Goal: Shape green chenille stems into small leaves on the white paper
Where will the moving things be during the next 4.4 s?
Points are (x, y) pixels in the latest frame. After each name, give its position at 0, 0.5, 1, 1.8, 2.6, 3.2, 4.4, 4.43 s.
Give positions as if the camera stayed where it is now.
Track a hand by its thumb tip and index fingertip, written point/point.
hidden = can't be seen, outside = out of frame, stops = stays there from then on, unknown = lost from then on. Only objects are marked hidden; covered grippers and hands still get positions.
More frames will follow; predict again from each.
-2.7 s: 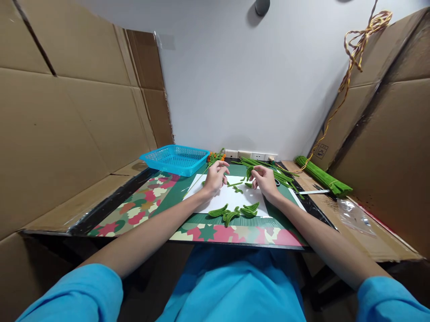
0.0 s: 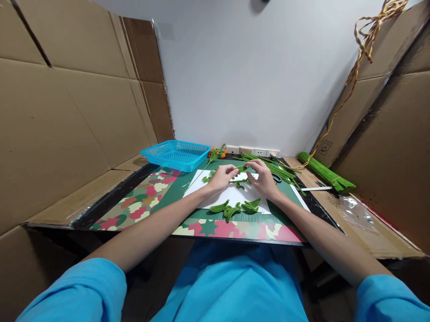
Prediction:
green chenille stem leaf: (243, 169) (246, 170) (245, 171) (246, 174) (246, 171) (251, 173) (246, 176) (246, 176)
left hand: (241, 169)/(239, 175) (244, 169)/(242, 178) (248, 176)/(245, 179) (250, 180)/(245, 181) (244, 168)/(242, 176) (237, 181)/(234, 182) (243, 169)/(240, 172) (242, 169)/(240, 171)
right hand: (248, 172)/(243, 166) (250, 171)/(245, 166) (248, 172)/(242, 171) (248, 175)/(242, 175) (246, 172)/(246, 182) (256, 174)/(249, 169) (242, 176)/(240, 176) (242, 176)/(240, 176)

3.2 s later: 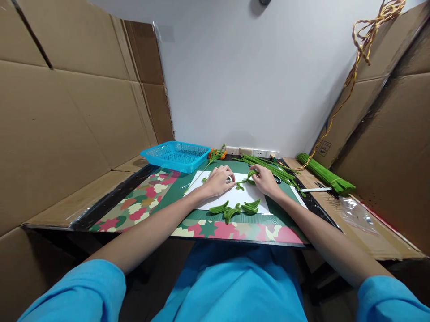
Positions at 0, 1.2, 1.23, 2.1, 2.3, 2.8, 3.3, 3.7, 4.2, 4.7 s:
green chenille stem leaf: (251, 174) (246, 177) (245, 177) (248, 180) (249, 181) (248, 181) (249, 182) (249, 181) (245, 182) (249, 181)
left hand: (237, 182)/(234, 183) (242, 170)/(240, 173) (242, 170)/(240, 172) (239, 168)/(233, 166) (240, 168)/(234, 169) (242, 171)/(240, 171) (243, 172)/(239, 169) (241, 169)/(238, 169) (240, 174)/(239, 174) (241, 174)/(243, 178)
right hand: (255, 175)/(249, 170) (242, 177)/(240, 177) (242, 177)/(240, 177) (242, 180)/(238, 179) (241, 181)/(238, 179) (239, 183)/(238, 181) (240, 181)/(238, 180) (241, 180)/(237, 180) (240, 182)/(236, 183) (240, 181)/(234, 174)

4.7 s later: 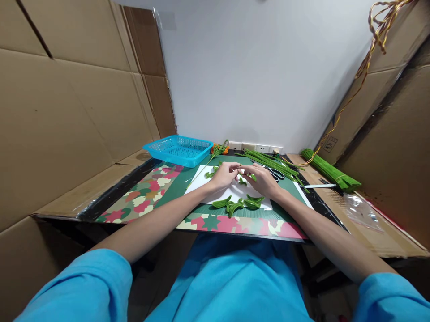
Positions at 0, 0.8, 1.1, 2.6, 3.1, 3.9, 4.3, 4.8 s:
green chenille stem leaf: (251, 176) (245, 169) stops
right hand: (243, 176)/(236, 169) (247, 171)/(244, 166) (246, 173)/(244, 174) (245, 174)/(241, 165) (245, 173)/(244, 169) stops

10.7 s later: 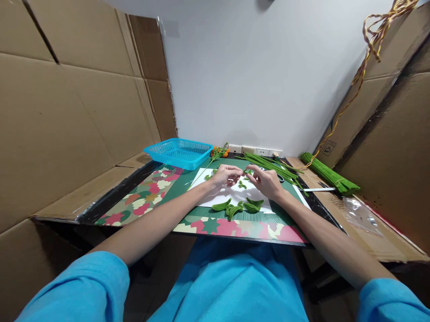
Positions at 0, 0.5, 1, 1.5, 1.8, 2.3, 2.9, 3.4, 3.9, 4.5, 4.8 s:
left hand: (245, 173)/(244, 175) (245, 175)/(244, 177) (246, 176)/(246, 178) (240, 177)/(243, 174) (244, 165)/(244, 174) (247, 170)/(243, 177) (245, 169)/(242, 179) (243, 172)/(239, 178) (241, 171)/(235, 177) (244, 180)/(240, 185) (244, 177)/(239, 184)
right hand: (247, 174)/(245, 170) (249, 176)/(246, 175) (246, 174)/(246, 176) (245, 170)/(245, 175) (246, 170)/(245, 174) (248, 169)/(248, 173) (247, 167)/(248, 177) (245, 169)/(247, 178) (246, 169)/(246, 176) (244, 173)/(251, 180) (245, 173)/(247, 181)

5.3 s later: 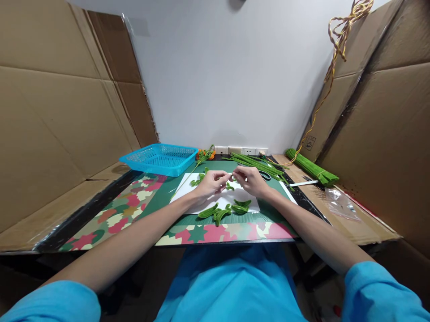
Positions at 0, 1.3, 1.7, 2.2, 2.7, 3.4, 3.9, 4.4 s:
right hand: (233, 174)/(235, 179) (232, 176)/(234, 182) (230, 176)/(234, 184) (232, 175)/(235, 181) (232, 177)/(234, 182) (230, 178)/(233, 184) (232, 181)/(238, 189) (234, 179)/(237, 185)

